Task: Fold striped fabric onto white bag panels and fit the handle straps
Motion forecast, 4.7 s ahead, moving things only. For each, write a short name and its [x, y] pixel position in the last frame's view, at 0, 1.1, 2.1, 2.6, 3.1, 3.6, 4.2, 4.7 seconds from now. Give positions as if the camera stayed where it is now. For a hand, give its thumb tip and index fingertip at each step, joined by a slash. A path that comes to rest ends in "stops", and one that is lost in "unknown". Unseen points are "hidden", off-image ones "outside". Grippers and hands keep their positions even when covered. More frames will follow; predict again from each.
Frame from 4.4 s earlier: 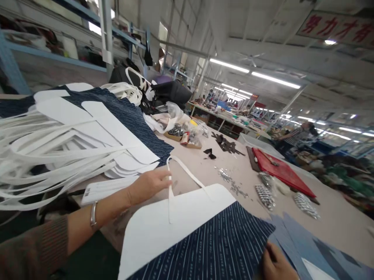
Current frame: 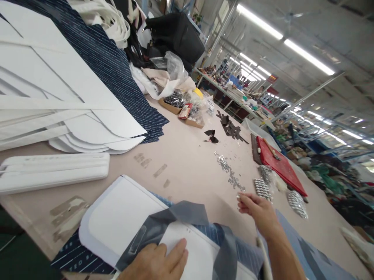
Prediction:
white bag panel with striped fabric and strap: [169, 237] [160, 247] [178, 254] [175, 256] [166, 241] [162, 237] [164, 239] [160, 238]
white-handled pressing tool: [265, 261] [265, 261] [265, 254] [300, 279] [219, 239] [213, 238] [220, 241] hidden
small metal washer: [238, 198] [190, 231] [190, 229] [189, 229] hidden hidden hidden hidden
left hand: [172, 267]/[186, 252] outside/[189, 242] outside/[189, 237] outside/[189, 238] outside/[190, 236] outside/[190, 237] outside/[189, 239] outside/[188, 245]
right hand: [237, 196]/[234, 199] [193, 228]/[189, 235] [250, 244]/[251, 237] [297, 273]/[301, 266] [244, 224]/[239, 236] [236, 220]/[233, 230] [240, 222]/[232, 234] unknown

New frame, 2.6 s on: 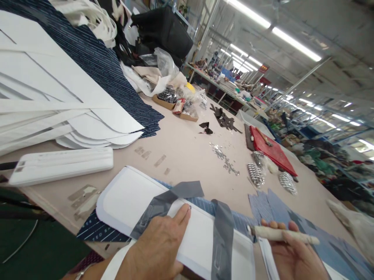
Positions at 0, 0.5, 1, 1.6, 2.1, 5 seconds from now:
white bag panel with striped fabric and strap: [178, 222] [170, 214] [166, 214] [168, 214] [165, 215] outside
white-handled pressing tool: [282, 235] [214, 211] [208, 209] [213, 208] hidden hidden
left hand: [169, 260]/[190, 213] [182, 256]/[191, 212] [181, 254]/[191, 213] [182, 261]/[190, 215] [183, 257]/[190, 220] outside/[213, 246]
right hand: [279, 228]/[283, 225] [236, 198]/[233, 207] [230, 196]/[228, 203] [232, 194]/[225, 204] unknown

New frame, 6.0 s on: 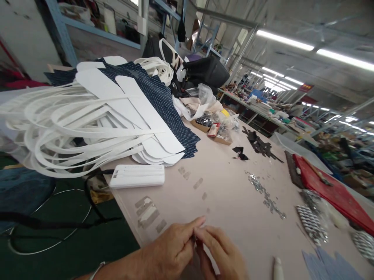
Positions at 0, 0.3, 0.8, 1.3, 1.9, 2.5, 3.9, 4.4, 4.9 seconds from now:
white bag panel with striped fabric and strap: [152, 117] [152, 117] [152, 117] [161, 127] [190, 191] outside outside outside outside
metal snap fastener: hidden hidden hidden [147, 182] [159, 170] [241, 237] hidden hidden hidden
left hand: [195, 237]/[208, 218] [187, 230]/[194, 209] unknown

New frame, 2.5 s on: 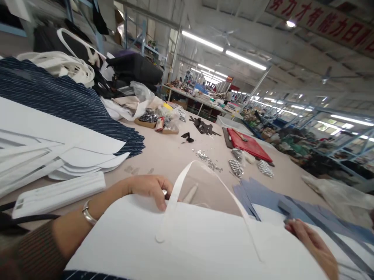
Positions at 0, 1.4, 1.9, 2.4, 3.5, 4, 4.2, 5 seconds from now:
white bag panel with striped fabric and strap: [202, 253] [172, 269] [172, 266] [176, 258] [174, 271] [175, 271] [173, 272] [173, 277]
right hand: [287, 217]/[288, 219] [200, 252]/[198, 258] [199, 248]/[201, 255] [200, 248]/[202, 257] [199, 249]/[198, 257] [198, 246]/[202, 249] [197, 247]/[201, 248] [196, 247]/[198, 252]

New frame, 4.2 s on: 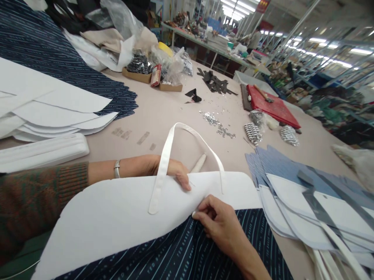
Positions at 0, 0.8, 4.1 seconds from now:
white bag panel with striped fabric and strap: [169, 232] [169, 237] [187, 214]
left hand: [189, 192]/[187, 193] [186, 193]/[183, 199] [195, 258]/[199, 218]
right hand: [195, 214]/[200, 216] [195, 215]/[196, 220] [280, 227]/[278, 219]

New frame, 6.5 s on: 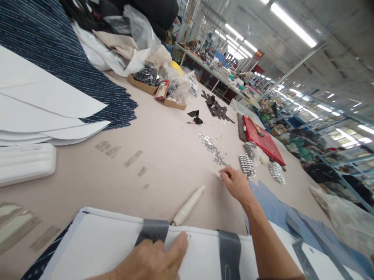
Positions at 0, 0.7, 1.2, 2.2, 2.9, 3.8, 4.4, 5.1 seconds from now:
white-handled pressing tool: [188, 206] [188, 206] [188, 206] [188, 215] [206, 237] [203, 224] [220, 247] [210, 237]
small metal washer: [220, 175] [190, 235] [190, 235] [189, 235] [189, 234] [188, 236] [190, 236] hidden
right hand: [222, 174]/[219, 177] [195, 234]/[194, 245] [196, 230]/[194, 236] [198, 216]/[191, 214] [193, 235]/[194, 241] [192, 233]/[194, 241] [217, 251]/[212, 219] [222, 231]/[226, 219]

